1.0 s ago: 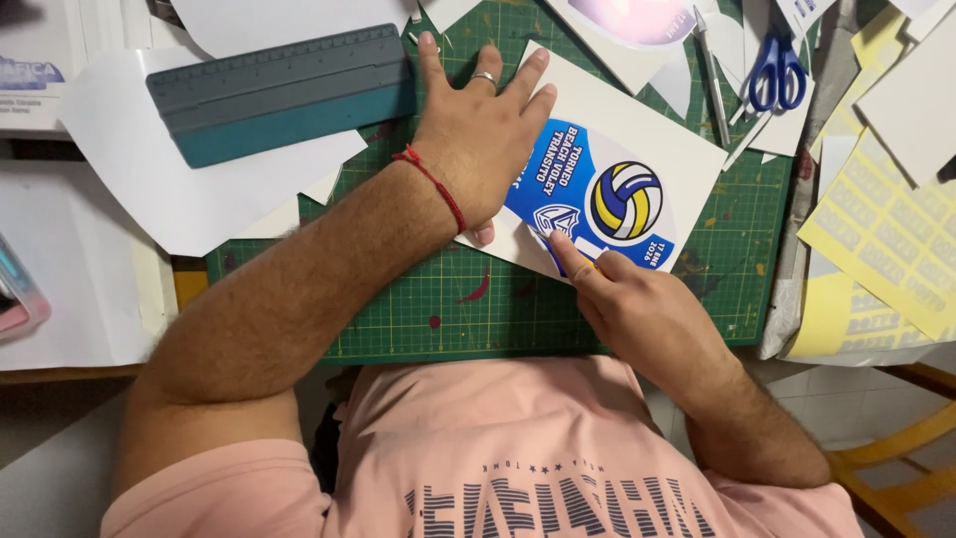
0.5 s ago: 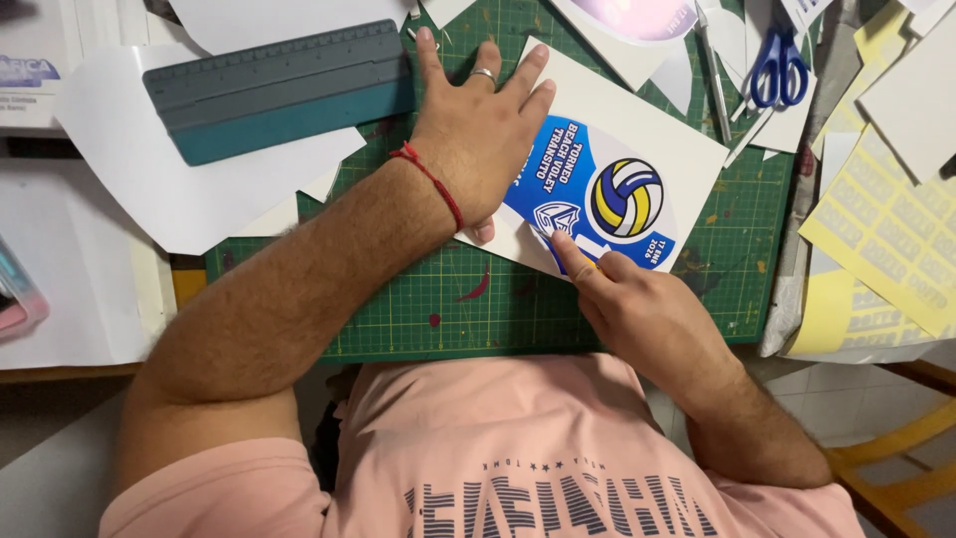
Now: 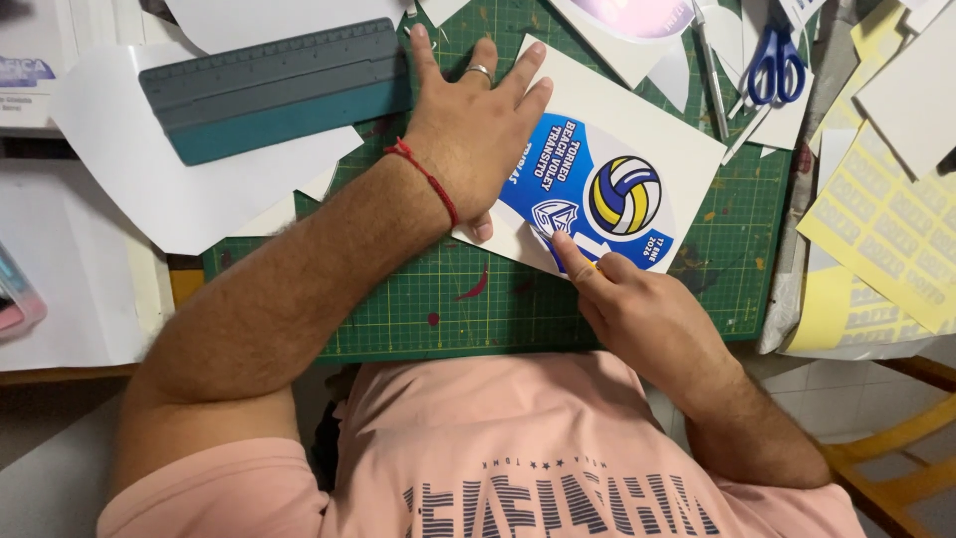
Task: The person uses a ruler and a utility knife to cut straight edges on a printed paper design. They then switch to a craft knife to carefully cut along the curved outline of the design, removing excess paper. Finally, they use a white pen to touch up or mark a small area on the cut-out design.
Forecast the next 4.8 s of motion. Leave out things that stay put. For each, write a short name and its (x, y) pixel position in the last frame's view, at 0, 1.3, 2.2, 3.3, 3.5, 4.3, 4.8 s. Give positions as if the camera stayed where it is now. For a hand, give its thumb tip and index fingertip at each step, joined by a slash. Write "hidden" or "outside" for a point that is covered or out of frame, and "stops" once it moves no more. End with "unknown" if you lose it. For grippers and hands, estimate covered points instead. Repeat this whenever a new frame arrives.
yellow utility knife: (583, 271) (589, 273) (593, 280) (597, 288) (598, 288) (600, 295) (601, 298)
right hand: (586, 292)/(557, 239) (586, 298)/(564, 245) (587, 307)/(568, 253) (592, 314)/(572, 262) (590, 316)/(574, 261) (591, 323)/(576, 264) (590, 327)/(577, 268)

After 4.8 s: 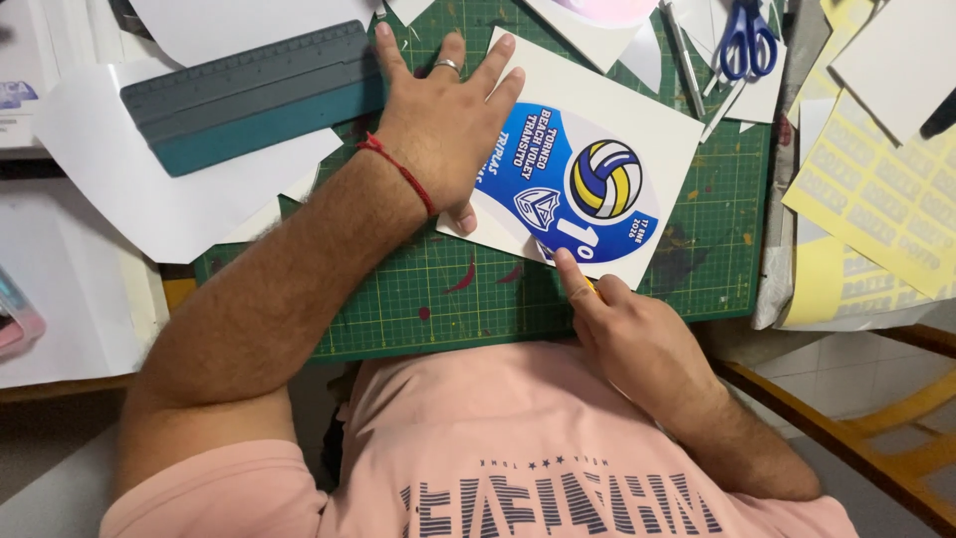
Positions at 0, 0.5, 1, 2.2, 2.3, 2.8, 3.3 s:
yellow utility knife: (587, 284) (589, 286) (590, 289) (588, 303) (588, 306) (587, 318) (609, 326)
right hand: (579, 314)/(561, 256) (579, 317)/(564, 257) (580, 318)/(565, 261) (577, 332)/(567, 273) (583, 334)/(568, 275) (583, 348)/(570, 288) (607, 356)/(593, 293)

